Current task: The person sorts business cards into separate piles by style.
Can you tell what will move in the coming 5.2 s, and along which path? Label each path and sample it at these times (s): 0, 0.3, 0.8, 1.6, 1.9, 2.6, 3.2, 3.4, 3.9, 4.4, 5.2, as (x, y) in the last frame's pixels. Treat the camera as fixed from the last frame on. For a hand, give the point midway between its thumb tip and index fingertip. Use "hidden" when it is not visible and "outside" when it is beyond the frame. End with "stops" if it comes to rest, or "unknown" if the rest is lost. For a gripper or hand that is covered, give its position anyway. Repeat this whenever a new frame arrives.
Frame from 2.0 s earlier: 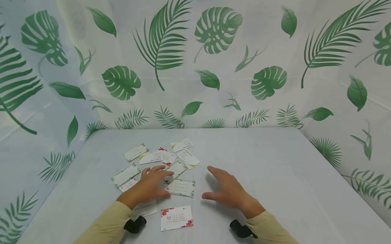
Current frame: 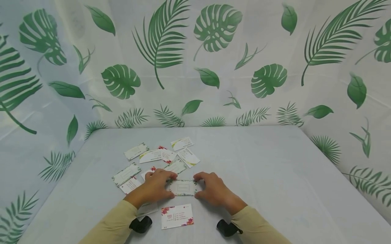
green leaf-bordered business card: (183, 188) (183, 187) (183, 187) (196, 176) (204, 163) (208, 154) stops
green leaf-bordered business card: (175, 168) (175, 168) (175, 168) (175, 168) (175, 168) (175, 168) (175, 168) (175, 168) (175, 168) (184, 179) (188, 181)
left hand: (183, 186) (183, 185) (183, 185) (193, 174) (203, 162) (207, 153) (206, 152) (200, 156) (182, 173) (187, 184) (188, 181)
right hand: (201, 186) (201, 186) (201, 185) (213, 173) (222, 161) (225, 152) (226, 152) (223, 155) (205, 170) (198, 177) (203, 180)

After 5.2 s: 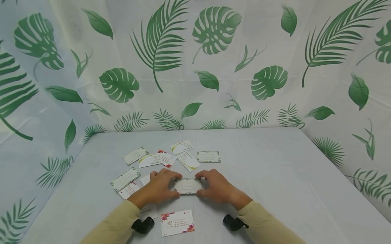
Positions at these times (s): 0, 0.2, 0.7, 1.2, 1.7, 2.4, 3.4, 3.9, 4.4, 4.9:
green leaf-bordered business card: (188, 186) (193, 180) (206, 162) (209, 156) stops
left hand: (188, 185) (193, 178) (207, 160) (210, 155) (209, 156) (208, 157) (193, 168) (186, 173) (160, 172) (134, 176)
right hand: (203, 184) (208, 178) (221, 161) (223, 155) (223, 154) (222, 155) (199, 173) (195, 177) (178, 177) (163, 173)

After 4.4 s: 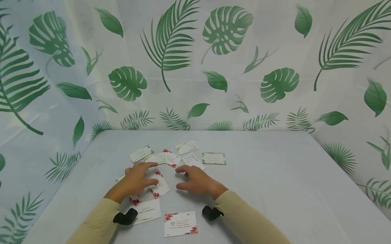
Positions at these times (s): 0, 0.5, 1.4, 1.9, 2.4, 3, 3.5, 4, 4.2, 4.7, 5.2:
green leaf-bordered business card: (120, 178) (132, 174) (130, 172) (142, 175) (152, 175) (184, 163) (210, 157) (215, 156) stops
left hand: (165, 172) (139, 175) (132, 174) (145, 176) (156, 175) (187, 164) (211, 157) (217, 157) stops
right hand: (182, 178) (168, 172) (163, 174) (164, 175) (167, 173) (193, 164) (219, 157) (225, 156) stops

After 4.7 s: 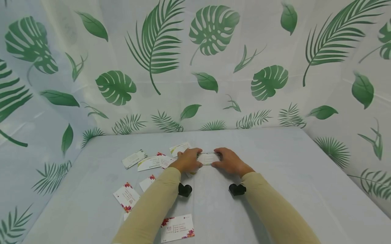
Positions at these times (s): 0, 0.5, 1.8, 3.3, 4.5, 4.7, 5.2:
green leaf-bordered business card: (135, 159) (135, 159) (136, 154) (162, 154) (206, 158) stops
left hand: (209, 157) (209, 158) (149, 152) (163, 153) (207, 157) stops
right hand: (220, 157) (218, 158) (168, 157) (174, 152) (220, 156) stops

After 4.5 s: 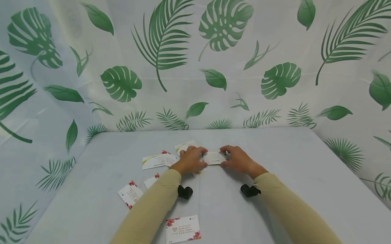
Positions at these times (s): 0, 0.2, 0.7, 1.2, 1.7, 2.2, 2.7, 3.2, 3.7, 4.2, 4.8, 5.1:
white business card with yellow swoosh: hidden hidden hidden hidden (197, 168) (197, 172) (203, 180) (204, 181) (204, 181) (206, 183) (207, 184) (214, 183)
left hand: (214, 157) (214, 157) (213, 157) (213, 157) (202, 156) (197, 172) (203, 183) (201, 181) (200, 180) (203, 182) (203, 183) (209, 180)
right hand: (227, 156) (227, 157) (227, 157) (226, 158) (214, 161) (207, 176) (216, 180) (218, 180) (218, 181) (219, 183) (220, 183) (228, 180)

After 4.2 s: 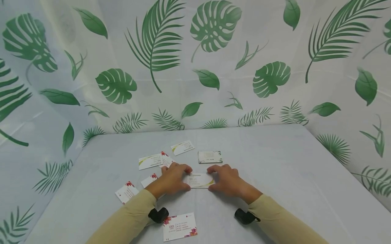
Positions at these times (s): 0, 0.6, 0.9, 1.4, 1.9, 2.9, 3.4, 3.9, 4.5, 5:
white business card with yellow swoosh: (201, 180) (201, 181) (208, 179) (235, 161) (238, 157) (237, 154) (237, 154) (237, 154) (237, 154) hidden
white business card with yellow swoosh: (182, 147) (182, 147) (182, 147) (182, 147) (182, 147) (182, 147) (182, 147) (181, 146) (186, 146) (210, 148)
left hand: (198, 180) (198, 180) (205, 178) (231, 161) (234, 156) (222, 155) (189, 148) (182, 147) (186, 146) (210, 149)
right hand: (214, 180) (215, 180) (222, 177) (249, 160) (251, 156) (242, 153) (207, 149) (196, 145) (199, 145) (224, 148)

